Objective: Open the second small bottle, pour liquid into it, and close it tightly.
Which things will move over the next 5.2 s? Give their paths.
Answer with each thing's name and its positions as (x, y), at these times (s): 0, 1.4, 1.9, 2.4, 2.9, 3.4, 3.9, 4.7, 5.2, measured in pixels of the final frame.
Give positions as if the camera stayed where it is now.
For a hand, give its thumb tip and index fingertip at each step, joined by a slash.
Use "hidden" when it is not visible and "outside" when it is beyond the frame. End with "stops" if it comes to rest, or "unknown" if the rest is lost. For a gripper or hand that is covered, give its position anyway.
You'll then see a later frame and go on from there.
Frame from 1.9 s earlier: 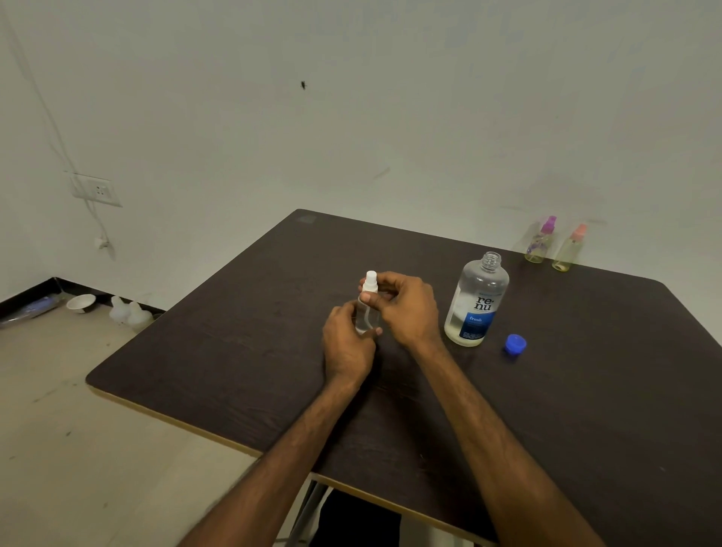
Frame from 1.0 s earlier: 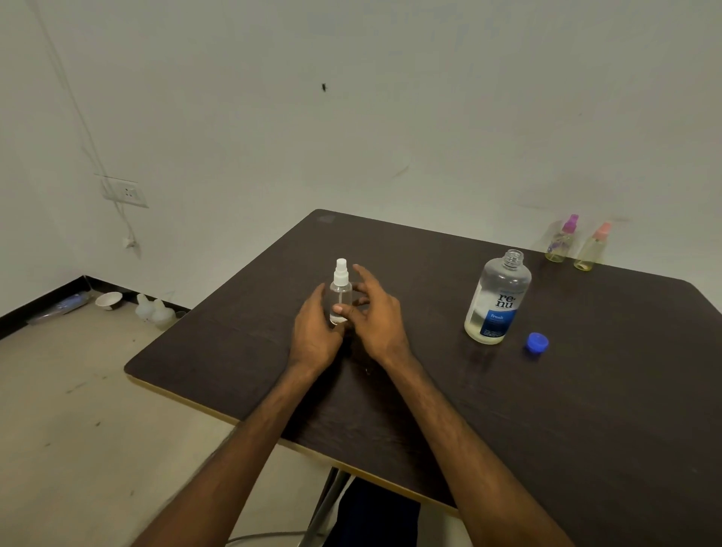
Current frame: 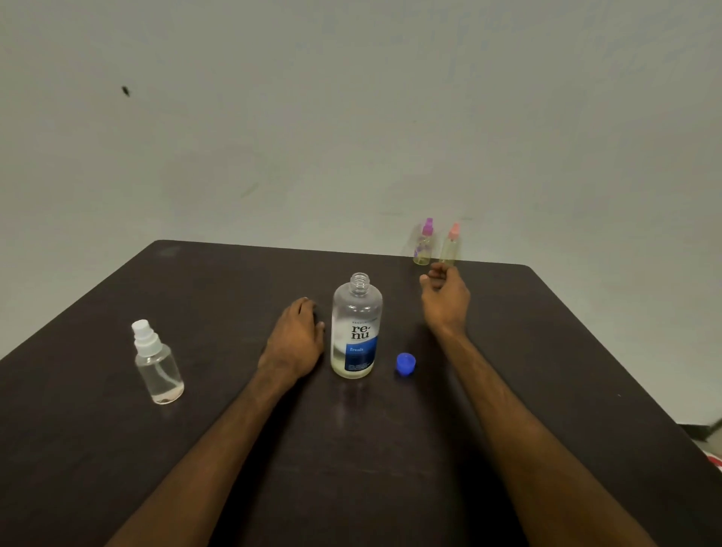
small clear bottle with purple markings: (424, 249) (407, 281) (433, 288) (269, 386) (254, 394) (258, 391) (257, 391) (259, 391) (265, 393)
purple spray cap with tube: (428, 227) (412, 255) (457, 257) (273, 343) (252, 356) (250, 353) (246, 355) (246, 354) (255, 357)
left hand: (317, 325)/(309, 315) (318, 321)/(310, 304) (293, 360)/(295, 329) (238, 382)/(262, 367) (268, 395)/(253, 360) (263, 393)/(254, 360) (261, 396)/(250, 363) (258, 395)/(249, 362) (265, 398)/(255, 361)
right hand: (425, 277)/(433, 269) (399, 282)/(413, 274) (423, 284)/(441, 270) (257, 402)/(275, 345) (256, 377)/(272, 330) (243, 355)/(256, 348) (231, 365)/(255, 352) (236, 369)/(251, 359) (262, 333)/(235, 327)

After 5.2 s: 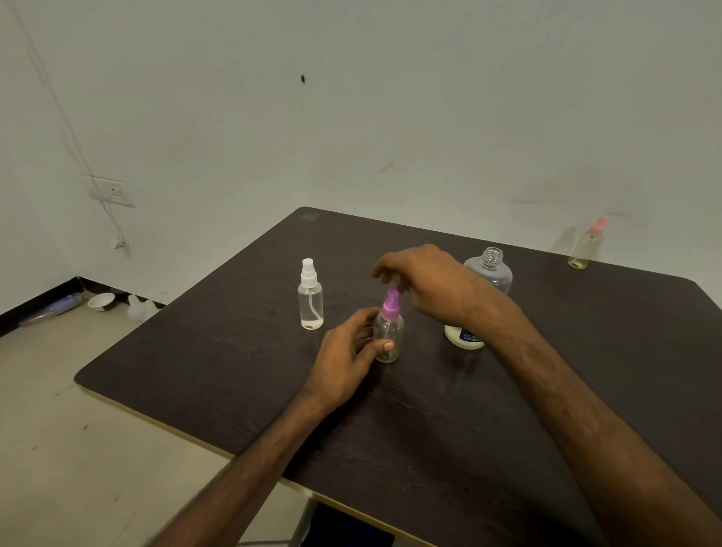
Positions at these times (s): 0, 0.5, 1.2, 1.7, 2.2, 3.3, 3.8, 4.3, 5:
small clear bottle with purple markings: (388, 338) (385, 336) (385, 335) (385, 334) (375, 332) (375, 332) (377, 331) stops
purple spray cap with tube: (391, 302) (389, 301) (388, 297) (398, 261) (432, 333) (425, 349) stops
large clear Renu bottle with blue label: (481, 293) (481, 293) (481, 293) (481, 293) (481, 293) (481, 293) (473, 302) (466, 298) (449, 306)
right hand: (397, 285)/(375, 277) (384, 326)/(367, 292) (375, 309)/(384, 296) (392, 270)/(400, 263) (424, 332)/(435, 329) (467, 305)/(500, 294) (458, 318)/(481, 284) (441, 319)/(477, 271) (443, 332)/(459, 275)

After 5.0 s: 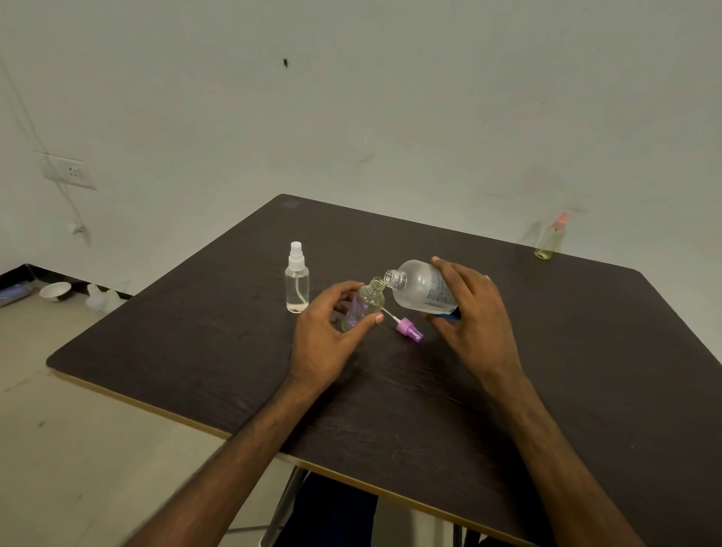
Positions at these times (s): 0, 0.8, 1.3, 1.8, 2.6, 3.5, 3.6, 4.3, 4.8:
right hand: (425, 314)/(441, 260) (440, 305)/(443, 253) (443, 300)/(444, 250) stops

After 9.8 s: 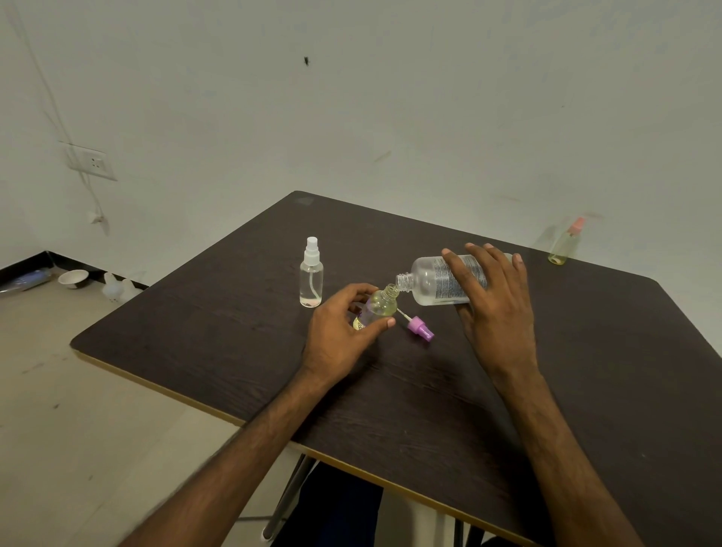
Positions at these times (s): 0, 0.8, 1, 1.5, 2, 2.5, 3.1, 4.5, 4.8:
purple spray cap with tube: (421, 328) (421, 328) (421, 328) (421, 328) (421, 328) (421, 328) (421, 328) (451, 265) (424, 257)
large clear Renu bottle with blue label: (449, 280) (448, 280) (447, 279) (447, 280) (438, 285) (466, 284) stops
right hand: (463, 298)/(458, 247) (464, 298)/(458, 248) (462, 298)/(457, 247) (462, 300)/(457, 249) (439, 310)/(449, 258) (440, 292)/(474, 268) (441, 310)/(488, 277) (443, 271)/(440, 251) (418, 265)/(409, 248)

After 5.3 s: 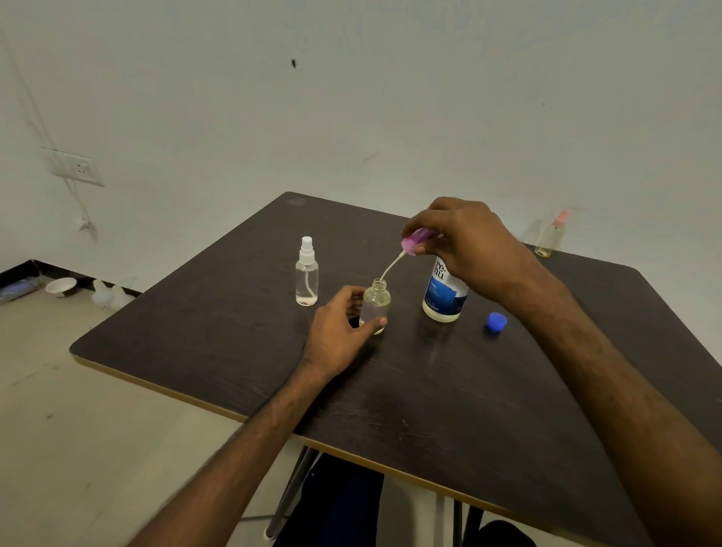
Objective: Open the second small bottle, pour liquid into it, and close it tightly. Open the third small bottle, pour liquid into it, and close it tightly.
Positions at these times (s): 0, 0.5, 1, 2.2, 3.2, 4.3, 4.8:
small clear bottle with purple markings: (375, 308) (375, 308) (376, 309) (375, 310) (373, 309) (347, 285) (347, 285)
purple spray cap with tube: (416, 240) (380, 279) (383, 276) (381, 277) (376, 276) (350, 254) (350, 254)
left hand: (385, 321)/(369, 294) (387, 321)/(371, 296) (386, 321)/(371, 295) (383, 321)/(374, 294) (382, 320)/(372, 295) (305, 291)/(286, 263) (394, 306)/(405, 288)
right hand: (412, 247)/(402, 231) (382, 284)/(364, 274) (368, 282)/(396, 287) (373, 285)/(374, 278) (373, 287)/(373, 276) (346, 296)/(370, 262) (538, 258)/(536, 255)

